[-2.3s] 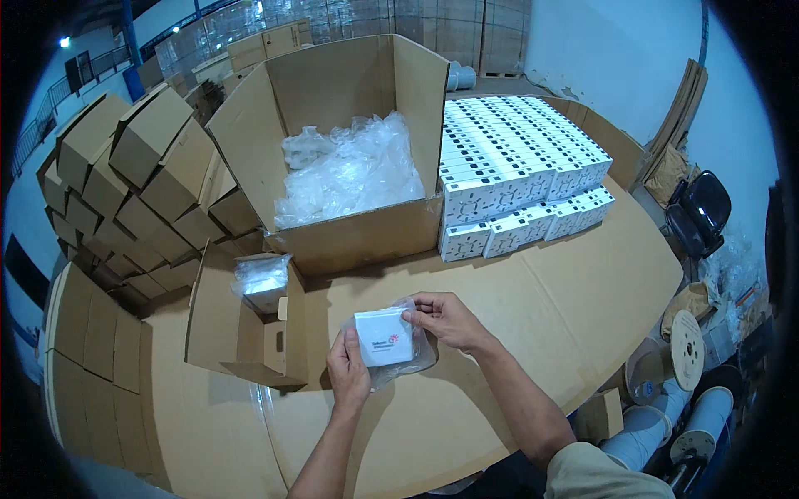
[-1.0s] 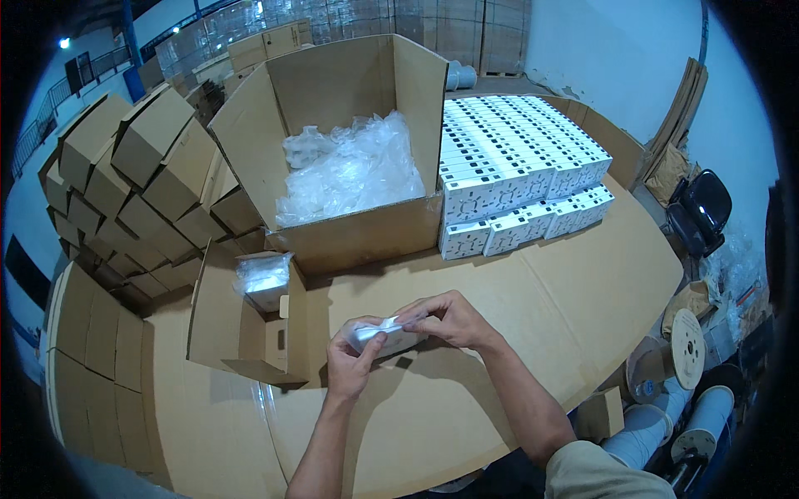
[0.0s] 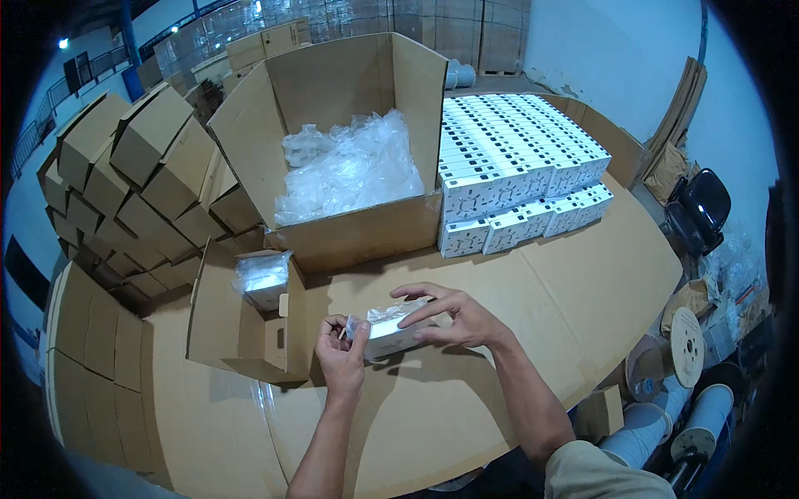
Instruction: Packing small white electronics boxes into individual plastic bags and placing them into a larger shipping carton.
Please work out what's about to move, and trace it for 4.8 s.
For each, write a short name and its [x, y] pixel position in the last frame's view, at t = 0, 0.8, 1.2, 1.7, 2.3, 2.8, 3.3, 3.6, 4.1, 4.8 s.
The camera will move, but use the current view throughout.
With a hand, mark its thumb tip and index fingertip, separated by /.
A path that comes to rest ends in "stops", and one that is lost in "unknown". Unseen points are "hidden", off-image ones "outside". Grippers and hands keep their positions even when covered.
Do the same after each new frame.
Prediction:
small white box in a clear plastic bag: [392, 333] [396, 329] [392, 330] [387, 327] [266, 265] [258, 281] [260, 295] [263, 300] [267, 293] [267, 293]
left hand: [366, 322]/[350, 322] [381, 337]/[382, 321] [385, 335]/[369, 314] [386, 340]/[367, 316] [391, 439]/[362, 408] [385, 438]/[361, 409] [385, 437]/[362, 409] [385, 436]/[362, 409] [397, 402]/[373, 367] [389, 319]/[371, 292]
right hand: [418, 336]/[403, 318] [407, 333]/[402, 315] [411, 332]/[407, 312] [411, 325]/[404, 307] [309, 269]/[303, 250] [297, 278]/[280, 261] [289, 291]/[276, 282] [289, 295]/[286, 289] [327, 319]/[314, 272] [582, 246]/[590, 215]

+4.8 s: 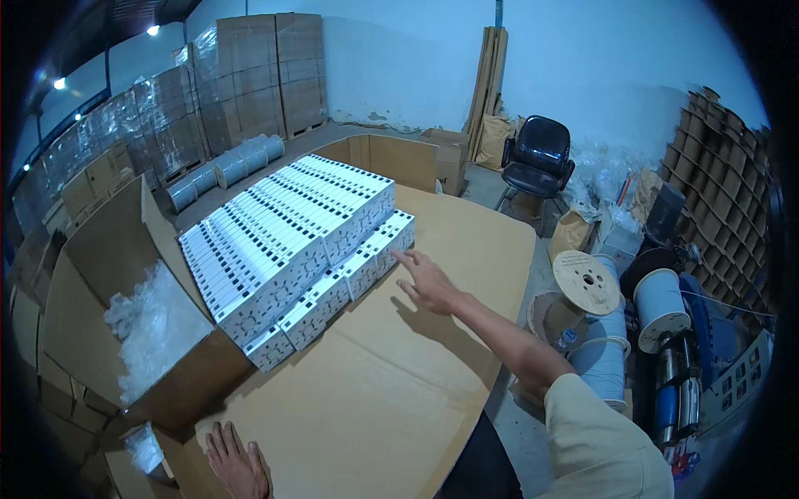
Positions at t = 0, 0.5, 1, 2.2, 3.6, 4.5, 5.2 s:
small white electronics box: hidden [399, 211] [391, 206] [301, 340] [229, 418] [231, 425] [232, 425]
left hand: [252, 444]/[227, 426] [251, 447]/[225, 428] [249, 447]/[224, 429] [254, 434]/[229, 417] [230, 431]/[214, 421] [239, 441]/[223, 426] [149, 355]/[146, 351]
right hand: [399, 285]/[392, 252] [397, 213]/[390, 183] [399, 204]/[394, 188] [324, 343]/[316, 326] [261, 417]/[252, 405] [267, 420]/[252, 398] [286, 414]/[268, 401]

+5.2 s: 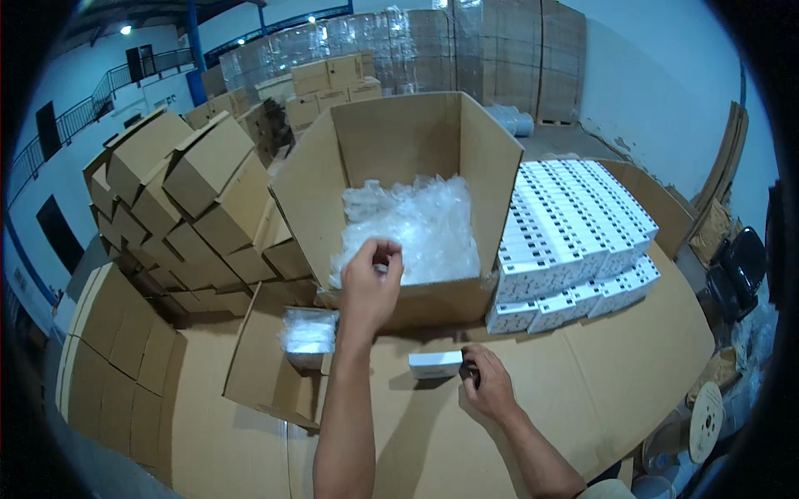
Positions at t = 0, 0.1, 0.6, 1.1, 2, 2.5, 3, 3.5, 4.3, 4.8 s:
clear plastic bag: hidden hidden [374, 189] [399, 175] [423, 401] [420, 407] [428, 407] [431, 405] [424, 400] [419, 395]
left hand: [397, 258]/[394, 252] [389, 214]/[382, 205] [371, 196]/[363, 187] [377, 188]/[370, 182] [395, 384]/[403, 389] [382, 386]/[387, 397] [399, 392]/[400, 395] [440, 410]/[429, 392] [435, 403]/[422, 390] [436, 416]/[427, 393]
right hand: [472, 377]/[469, 358] [471, 379]/[469, 359] [469, 378]/[468, 361] [471, 373]/[469, 356] [442, 393]/[450, 401] [440, 402]/[442, 390] [454, 389]/[452, 394] [458, 389]/[456, 395] [442, 397]/[446, 389] [429, 411]/[422, 398]

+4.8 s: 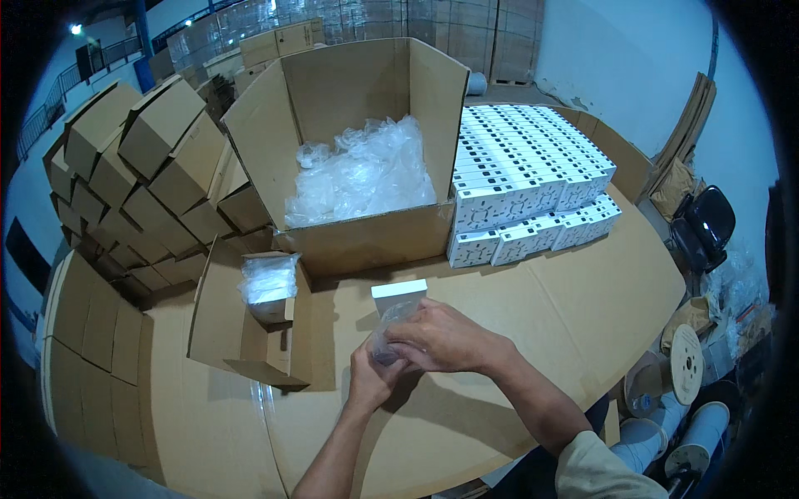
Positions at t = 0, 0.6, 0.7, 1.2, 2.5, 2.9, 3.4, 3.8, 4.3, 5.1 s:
small white electronics box: [399, 296] [399, 299] [404, 293] [421, 268] [431, 298] [443, 293] [406, 298] [403, 311] [386, 314] [390, 339]
clear plastic bag: [388, 336] [400, 336] [400, 334] [402, 338] [406, 348] [409, 345] [404, 347] [398, 348] [389, 343] [392, 341]
left hand: [409, 358]/[397, 335] [412, 352]/[393, 332] [412, 352]/[392, 330] [413, 354]/[390, 326] [411, 354]/[393, 335] [414, 355]/[396, 334] [413, 352]/[395, 332] [407, 349]/[389, 330] [372, 325]/[371, 322] [353, 318]/[365, 305]
right hand: [401, 350]/[392, 336] [425, 306]/[418, 280] [424, 300]/[422, 276] [451, 281]/[463, 269] [458, 285]/[466, 276] [468, 277]/[475, 263] [433, 287]/[445, 278] [427, 295]/[437, 289] [415, 306]/[419, 293] [403, 316]/[397, 297]

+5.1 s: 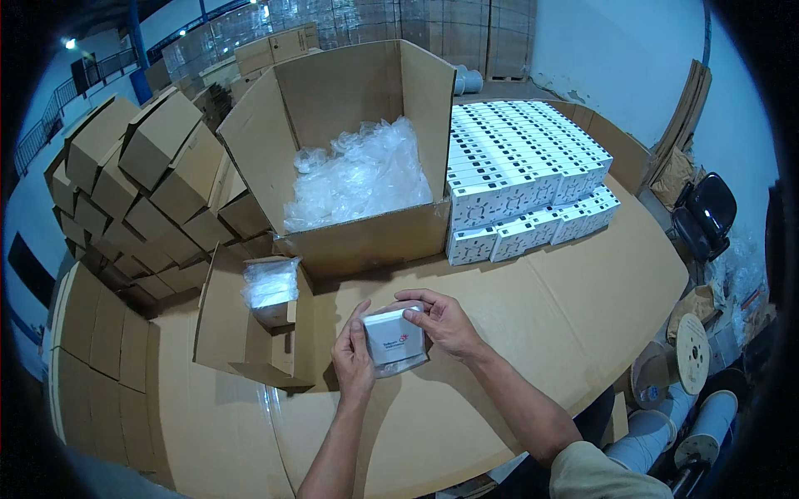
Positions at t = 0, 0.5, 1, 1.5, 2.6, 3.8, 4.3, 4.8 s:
left hand: [354, 319]/[366, 306] [349, 321]/[365, 301] [343, 319]/[359, 301] [345, 319]/[354, 296] [380, 325]/[379, 321] [374, 319]/[361, 315] [393, 339]/[388, 330] [390, 334]/[378, 317]
right hand: [403, 315]/[396, 297] [409, 312]/[398, 305] [408, 315]/[402, 304] [416, 312]/[408, 309] [411, 323]/[406, 319] [407, 331]/[400, 314] stops

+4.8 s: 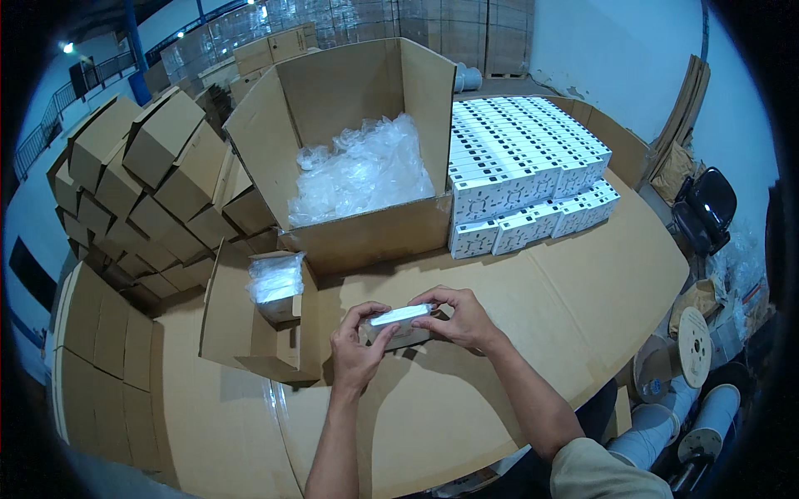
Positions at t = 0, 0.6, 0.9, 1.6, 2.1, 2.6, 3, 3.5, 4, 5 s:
small white electronics box: [399, 326] [399, 330] [397, 323] [264, 294] [276, 300] [278, 307] [276, 310] [275, 306] [275, 306] hidden
clear plastic bag: [398, 326] [398, 330] [394, 323] [262, 293] [274, 299] [277, 306] [275, 309] [275, 305] [275, 305] hidden
left hand: [396, 327]/[383, 310] [401, 334]/[387, 316] [390, 366]/[364, 341] [403, 444]/[386, 417] [401, 444]/[386, 418] [402, 444]/[386, 418] [404, 443]/[385, 416] [416, 397]/[393, 358] [417, 321]/[399, 289] [418, 318]/[400, 286]
right hand: [415, 325]/[412, 307] [424, 328]/[417, 311] [423, 317]/[417, 303] [300, 292]/[292, 275] [305, 301]/[297, 284] [299, 306]/[289, 295] [296, 305]/[293, 297] [375, 302]/[362, 243] [565, 214]/[573, 176] [589, 184]/[592, 152]

